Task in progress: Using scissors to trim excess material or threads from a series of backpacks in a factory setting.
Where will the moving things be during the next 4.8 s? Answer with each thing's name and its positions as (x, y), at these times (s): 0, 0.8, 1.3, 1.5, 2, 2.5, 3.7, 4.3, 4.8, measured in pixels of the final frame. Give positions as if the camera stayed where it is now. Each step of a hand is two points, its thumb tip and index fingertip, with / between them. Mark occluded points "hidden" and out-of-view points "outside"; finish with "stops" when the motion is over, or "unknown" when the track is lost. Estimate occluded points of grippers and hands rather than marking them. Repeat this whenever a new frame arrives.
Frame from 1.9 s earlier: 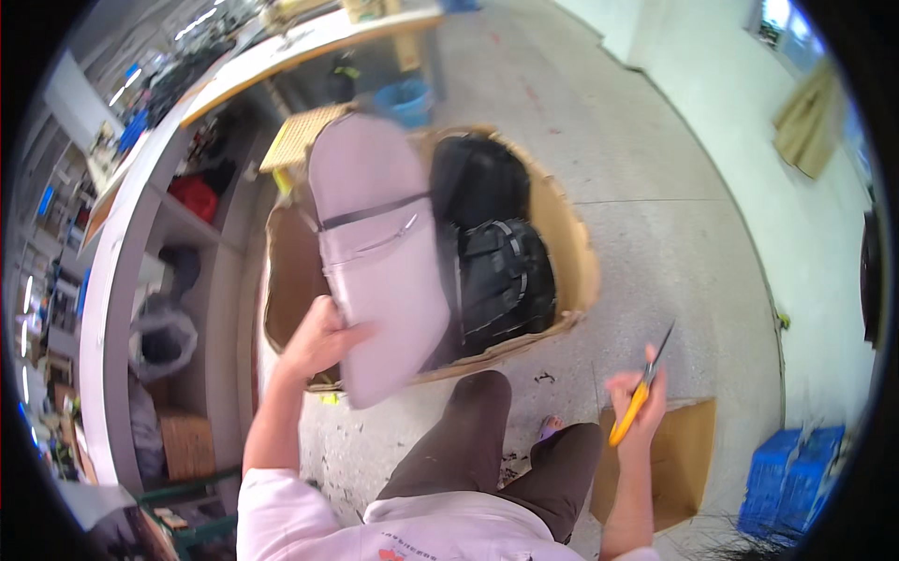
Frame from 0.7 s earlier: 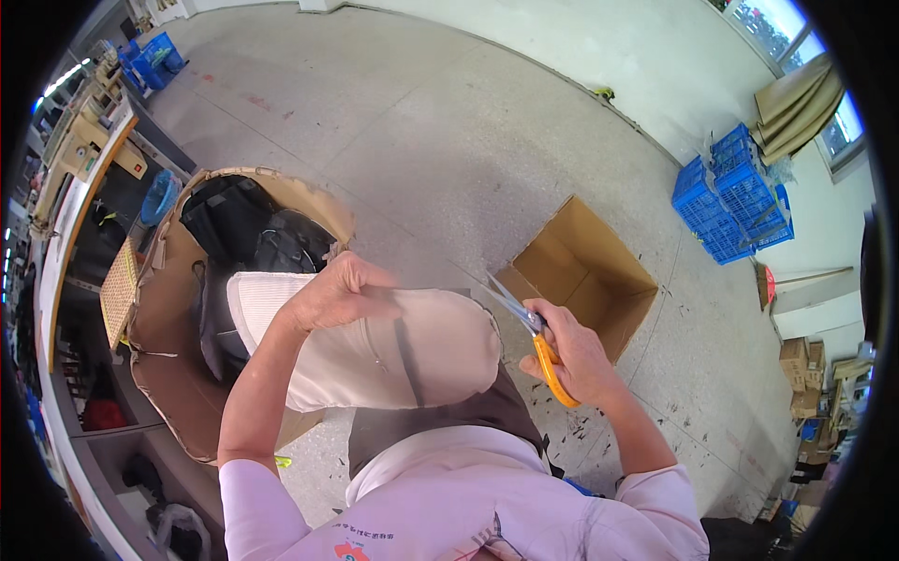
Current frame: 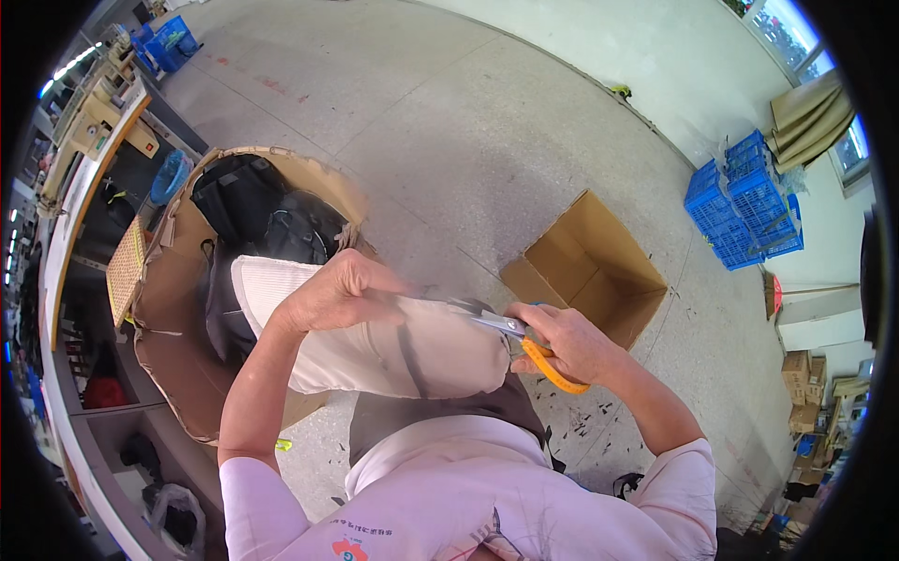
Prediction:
orange-handled scissors: (523, 335) (521, 336) (524, 336) (525, 337) (530, 335) (517, 316) (504, 303) (481, 308) (544, 297)
left hand: (397, 326)/(416, 299) (405, 330)/(410, 309) (409, 339)/(414, 317) (411, 338)/(416, 316) (423, 337)/(429, 314) (369, 311)/(371, 290) (373, 322)/(365, 308) (372, 328)/(378, 302) (367, 326)/(363, 308)
right hand: (511, 366)/(510, 319) (512, 373)/(519, 324) (519, 362)/(522, 322) (516, 371)/(523, 327) (522, 359)/(526, 323) (493, 346)/(499, 303) (499, 346)/(502, 288) (484, 346)/(482, 298) (522, 338)/(522, 290)

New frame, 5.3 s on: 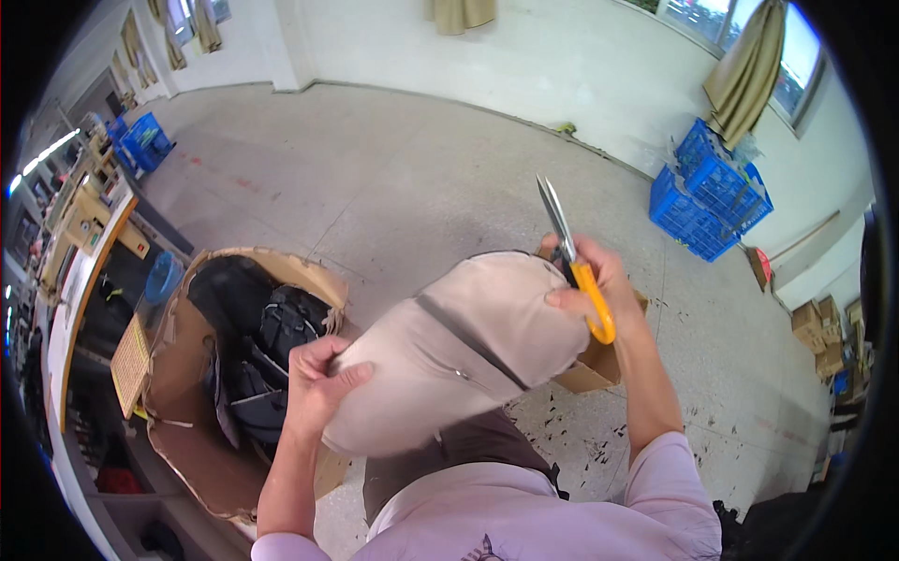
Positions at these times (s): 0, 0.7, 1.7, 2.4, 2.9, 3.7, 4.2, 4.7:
orange-handled scissors: (573, 257) (537, 246) (492, 352) (486, 343) (484, 339) (459, 371) stops
black backpack panel with beige lining: (452, 348) (409, 373) (391, 360) (389, 360) (381, 361) (350, 359) stops
left hand: (376, 376)/(369, 364) (328, 340)/(328, 319) (297, 326)/(300, 304) (293, 335)/(298, 311) (285, 336)/(291, 313) (255, 327)/(263, 308) stops
right hand: (549, 304)/(547, 251) (511, 266)/(513, 226) (474, 370)/(493, 332) (468, 365)/(487, 326) (470, 366)/(485, 322) (441, 394)/(459, 353) (434, 388)/(455, 347) (439, 390)/(451, 351)

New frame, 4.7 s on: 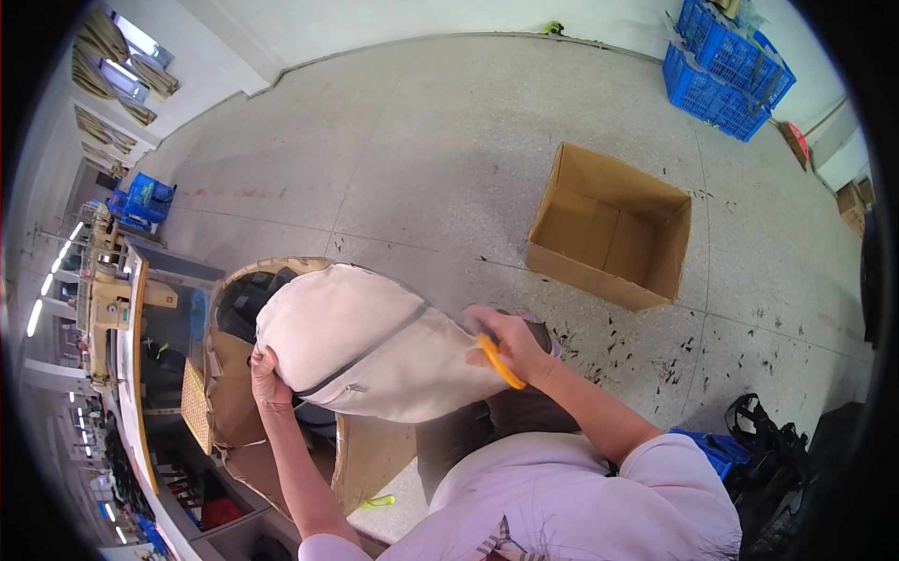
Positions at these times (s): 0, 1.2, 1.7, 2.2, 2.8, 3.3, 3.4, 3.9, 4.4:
orange-handled scissors: (480, 337) (483, 324) (564, 264) (591, 320) (640, 291) (645, 295) (646, 299) (658, 276) (768, 269)
black backpack panel with beige lining: (368, 346) (362, 341) (466, 344) (492, 378) (490, 321) (466, 298) (469, 305) (518, 311) (639, 242)
left hand: (267, 350)/(274, 327) (260, 351)/(264, 332) (471, 453)/(484, 433) (417, 414)/(407, 412) (395, 366)/(388, 339) (389, 379)/(367, 342) (389, 381)/(366, 345) (409, 307)/(395, 284) (558, 238)/(547, 213)
right hand: (465, 362)/(469, 315) (465, 339)/(475, 302) (581, 283)/(533, 266) (569, 357)/(565, 316) (620, 336)/(608, 283) (620, 328)/(613, 283) (621, 333)/(614, 289) (636, 308)/(630, 267) (745, 286)/(748, 252)

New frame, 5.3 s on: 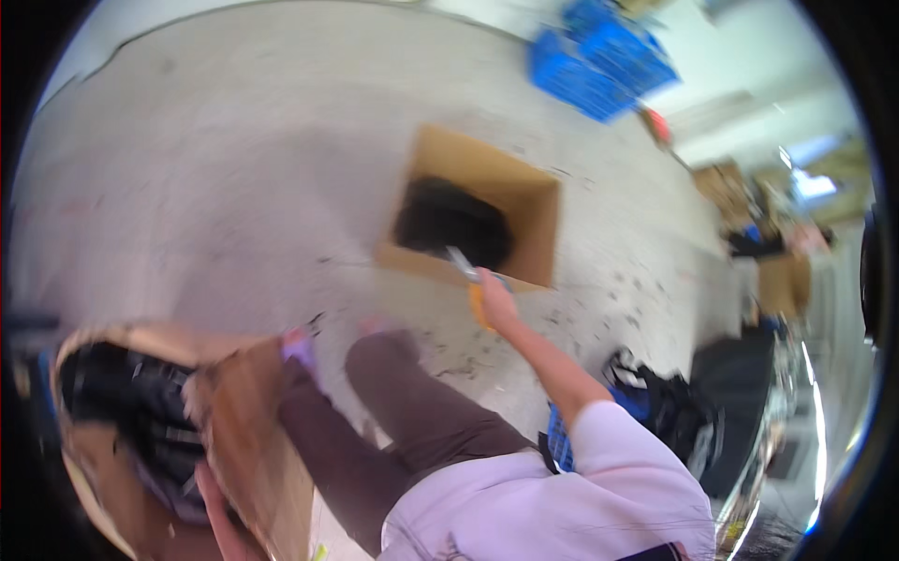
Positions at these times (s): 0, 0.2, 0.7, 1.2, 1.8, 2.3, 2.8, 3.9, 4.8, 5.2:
orange-handled scissors: (473, 282) (494, 273) (482, 281) (507, 338) (536, 396) (583, 363) (550, 390) (499, 390) (521, 367) (544, 355)
black backpack panel with beige lining: hidden hidden hidden hidden (374, 545) (420, 423) (390, 489) (402, 490) (438, 539) (457, 547)
small open cardboard box: (475, 210) (523, 211) (510, 228) (530, 283) stops
left hand: (221, 469)/(213, 457) (256, 406)/(252, 395) (227, 440)/(219, 431) unknown
right hand: (484, 288)/(479, 272) (492, 283)/(497, 269) (486, 293)/(492, 279) (492, 352)/(507, 318) (483, 441)/(510, 357) (539, 412)/(552, 352) (525, 425)/(522, 382) (493, 439)/(493, 376) (511, 421)/(535, 341) (528, 412)/(554, 333)

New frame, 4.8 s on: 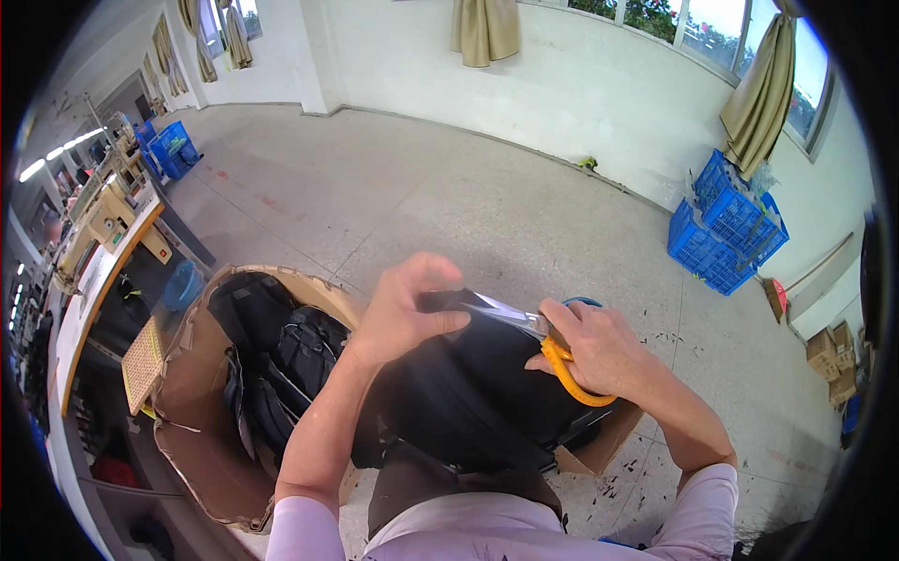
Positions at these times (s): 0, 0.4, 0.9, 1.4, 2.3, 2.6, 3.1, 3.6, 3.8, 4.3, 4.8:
orange-handled scissors: (542, 331) (553, 325) (565, 319) (572, 319) (635, 335) (617, 376) (553, 398) (556, 400) (546, 396) (550, 395) (518, 385)
black backpack panel with beige lining: (471, 390) (480, 383) (495, 384) (503, 391) (480, 302) (425, 407) (440, 436) stops
left hand: (466, 323)/(456, 281) (486, 323)/(473, 257) (506, 326)/(483, 234) (520, 334)/(489, 233) (378, 317)/(383, 303) (385, 373)/(393, 361) (400, 404)/(415, 388) (401, 406)/(417, 388) (401, 408)/(419, 392) (408, 410)/(429, 389) (439, 415)/(456, 393)
right hand: (532, 369)/(551, 319) (543, 364)/(559, 314) (557, 358)/(573, 313) (570, 356)/(584, 316) (589, 357)/(598, 315) (589, 413)/(602, 355) (546, 442)/(553, 384) (549, 433)/(555, 389) (541, 425)/(549, 381) (547, 426)/(557, 387) (515, 410)/(516, 371)

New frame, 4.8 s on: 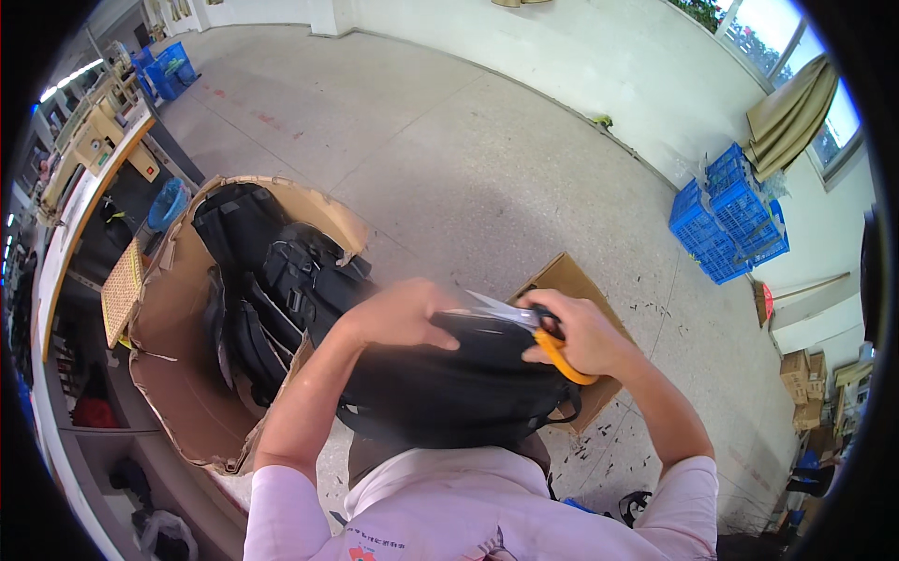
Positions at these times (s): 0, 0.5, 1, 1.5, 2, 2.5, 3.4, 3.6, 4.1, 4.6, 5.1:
orange-handled scissors: (535, 324) (516, 330) (575, 353) (550, 331) (546, 325) (531, 327) (523, 325) (508, 322) (496, 324) (479, 321) (465, 320)
black backpack panel with beige lining: (442, 379) (424, 365) (437, 350) (442, 359) (446, 365) (442, 369) (437, 368) (434, 369) (432, 372) stops
left hand: (447, 347)/(466, 325) (337, 324)/(324, 271) (378, 284)/(371, 244) (347, 301)/(349, 284) (337, 309)/(336, 289) (334, 313)/(331, 293) (332, 317)/(331, 298) (333, 319)/(332, 299) stops
right hand: (529, 351)/(535, 309) (516, 360)/(504, 321) (552, 381)/(545, 342) (541, 369)/(548, 317) (547, 375)/(545, 308) (532, 367)/(533, 317) (528, 370)/(526, 311) (511, 366)/(513, 310) (495, 354)/(506, 313) (480, 356)/(493, 316) (466, 359)/(475, 312)

